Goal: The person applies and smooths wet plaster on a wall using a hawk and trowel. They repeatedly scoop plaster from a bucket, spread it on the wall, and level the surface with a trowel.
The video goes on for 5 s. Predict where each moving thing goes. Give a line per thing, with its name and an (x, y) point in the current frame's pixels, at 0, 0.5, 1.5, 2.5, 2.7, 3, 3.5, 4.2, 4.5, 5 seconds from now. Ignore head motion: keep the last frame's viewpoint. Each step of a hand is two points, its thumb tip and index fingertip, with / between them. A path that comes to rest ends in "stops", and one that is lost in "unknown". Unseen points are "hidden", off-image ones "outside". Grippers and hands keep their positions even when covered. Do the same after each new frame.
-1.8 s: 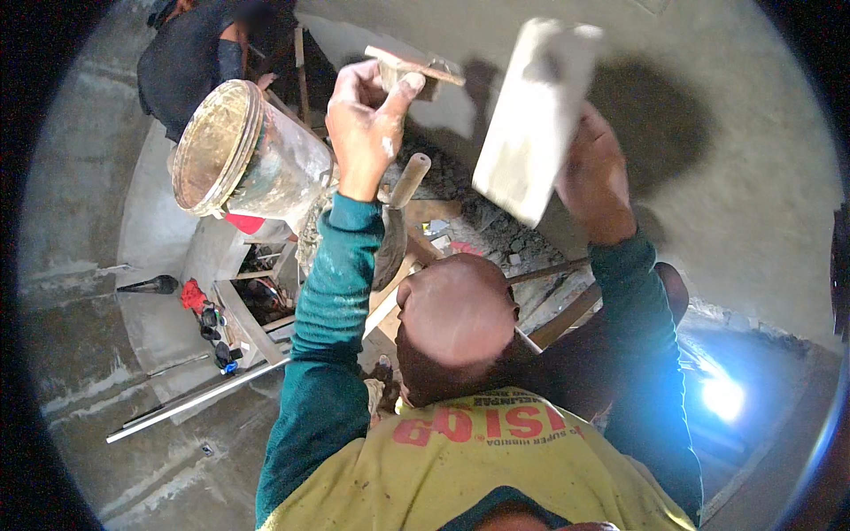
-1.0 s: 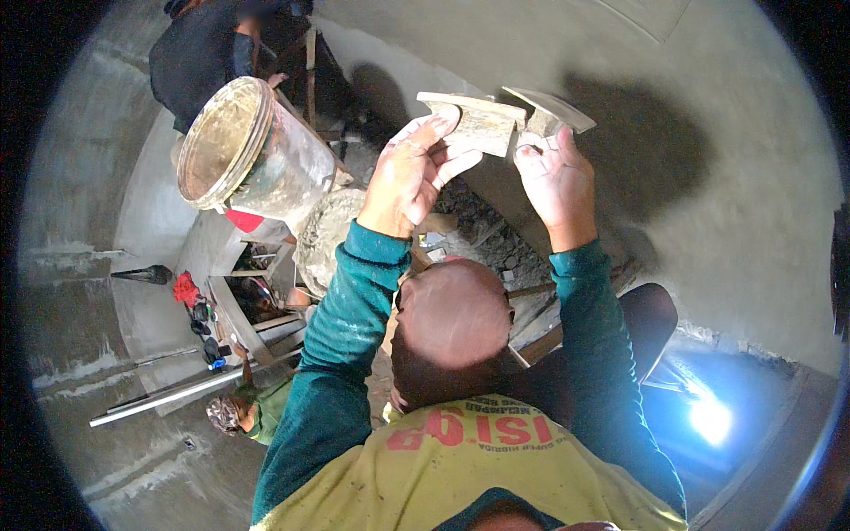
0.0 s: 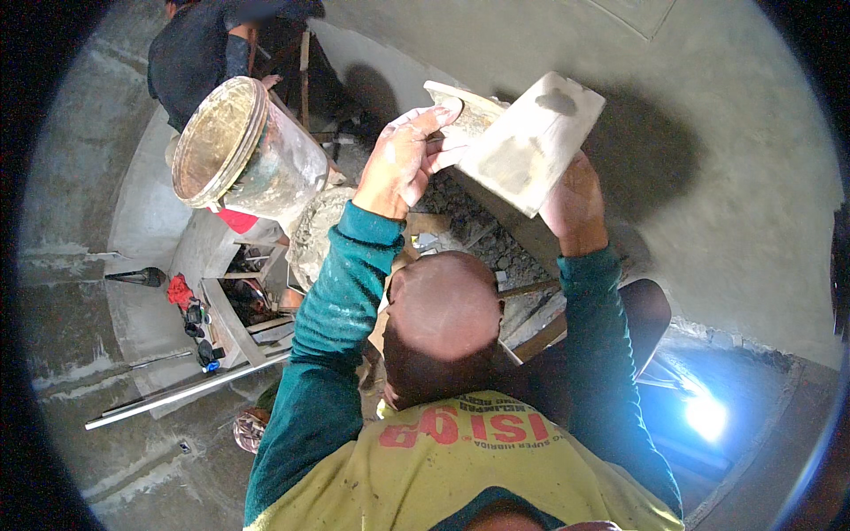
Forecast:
small wooden float: (467, 113) (482, 97) (460, 88) (468, 85) (481, 83) (493, 78) (460, 47) (475, 50) (468, 77) (405, 96)
rectangular plastering trowel: (534, 143) (526, 177) (567, 81) (569, 82) (568, 79) (568, 82) (590, 116) (581, 138) (590, 121) (509, 122)
left hand: (446, 109)/(456, 111) (469, 92)/(479, 95) (469, 108)/(433, 88) (484, 102)/(443, 82) (485, 105)/(458, 82) (502, 103)/(472, 77) (464, 67)/(442, 42) (482, 67)/(453, 45) (462, 106)/(431, 67) (401, 129)/(370, 94)
right hand: (522, 150)/(524, 127) (530, 186)/(518, 161) (606, 114)/(595, 67) (597, 126)/(585, 87) (581, 126)/(567, 82) (555, 129)/(557, 117) (591, 157)/(589, 131) (599, 170)/(604, 145) (612, 145)/(623, 117) (525, 101)/(501, 103)

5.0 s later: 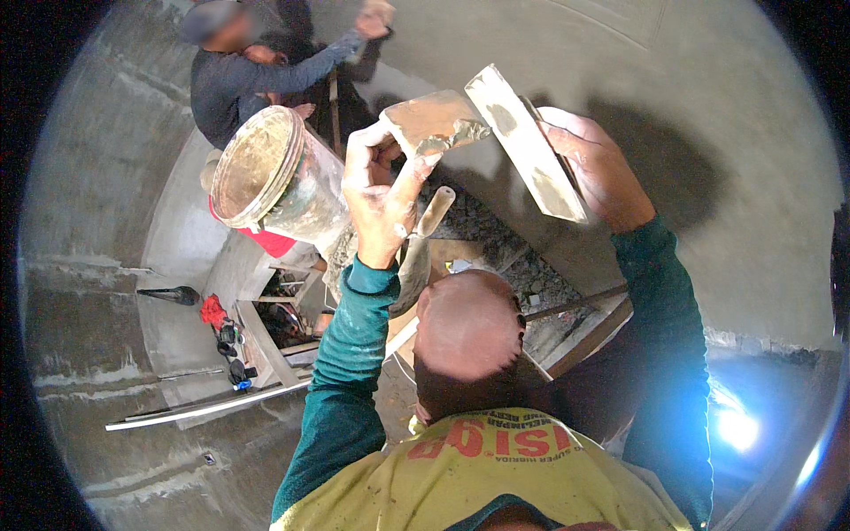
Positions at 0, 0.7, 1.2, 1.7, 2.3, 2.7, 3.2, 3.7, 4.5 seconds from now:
small wooden float: (433, 123) (430, 125) (422, 154) (391, 163) (389, 171) (364, 199) (321, 219) (337, 248) (303, 276)
rectangular plastering trowel: (529, 143) (501, 157) (479, 167) (482, 155) (440, 179) (403, 196) (395, 237) (366, 221) (369, 215)
left hand: (431, 154)/(402, 122) (426, 151)/(403, 121) (439, 165)/(425, 139) (392, 191)/(366, 169) (404, 183)/(382, 169) (373, 215)/(351, 216) (326, 234)/(307, 235) (341, 270)/(318, 262) (313, 294)/(292, 293)
right hand: (541, 123)/(521, 126) (512, 142)/(495, 145) (510, 146)/(481, 143) (500, 146)/(478, 144) (458, 161)/(440, 161) (414, 187)/(409, 173) (408, 244)/(406, 221) (381, 229)/(381, 211) (377, 220)/(383, 201)

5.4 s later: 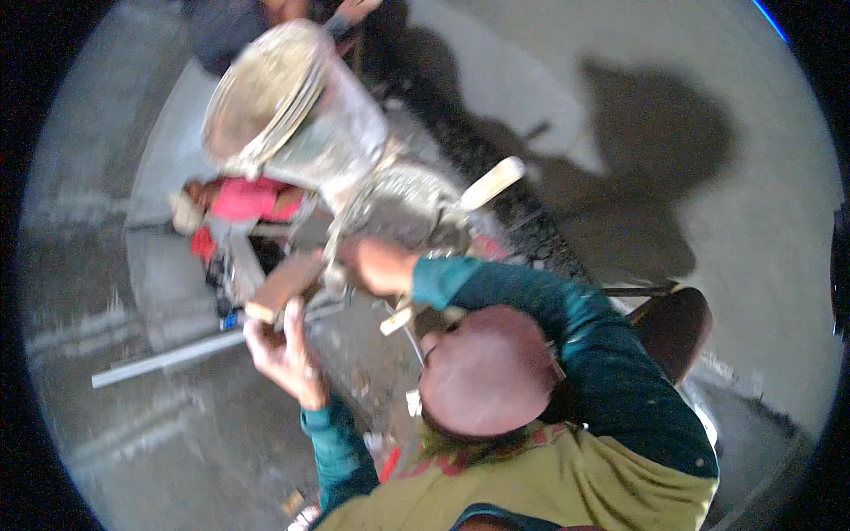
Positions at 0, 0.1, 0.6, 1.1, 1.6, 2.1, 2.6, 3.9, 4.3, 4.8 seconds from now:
small wooden float: (284, 287) (283, 293) (285, 214) (539, 65) (661, 112) (679, 30) (681, 24) (649, 2) (673, 34) (652, 21)
rectangular plastering trowel: (333, 259) (325, 262) (365, 277) stops
left hand: (292, 301)/(272, 301) (289, 312)/(272, 310) (271, 242)/(250, 221) (492, 49)/(532, 44) (658, 106)/(636, 82) (674, 16)/(644, 6) (690, 20)/outside outside (670, 19)/outside outside
right hand: (356, 270)/(344, 257) (347, 279)/(338, 268) (415, 241)/(426, 221) (775, 310)/(776, 305) (730, 330)/(737, 320) (717, 286)/(722, 278) (747, 250)/(743, 249) (743, 283)/(745, 286) (732, 277)/(734, 279) (724, 271)/(726, 270)

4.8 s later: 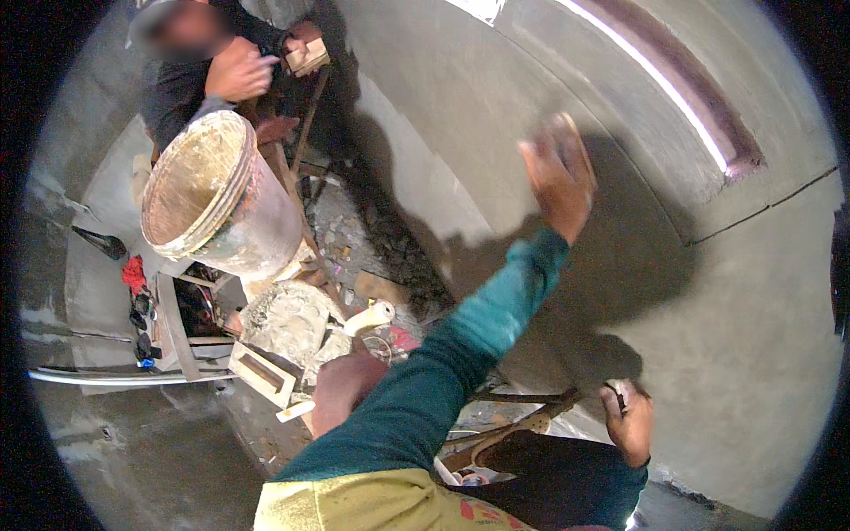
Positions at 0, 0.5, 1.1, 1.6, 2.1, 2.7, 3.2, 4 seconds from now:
small wooden float: (568, 150) (508, 79) (504, 77) (547, 101) (613, 220) (570, 265) (545, 277) (531, 262)
left hand: (550, 119)/(526, 100) (499, 71)/(485, 63) (514, 69)/(490, 60) (568, 108)/(553, 99) (617, 207)/(602, 188) (571, 247)/(561, 236) (548, 283)/(552, 268) (537, 263)/(534, 260)
right hand: (605, 394)/(610, 390) (602, 411)/(606, 404) (594, 414)/(600, 407) (588, 420)/(597, 414) (595, 428)/(602, 422) (596, 417)/(603, 407) (599, 446)/(604, 439) (595, 450)/(601, 440)

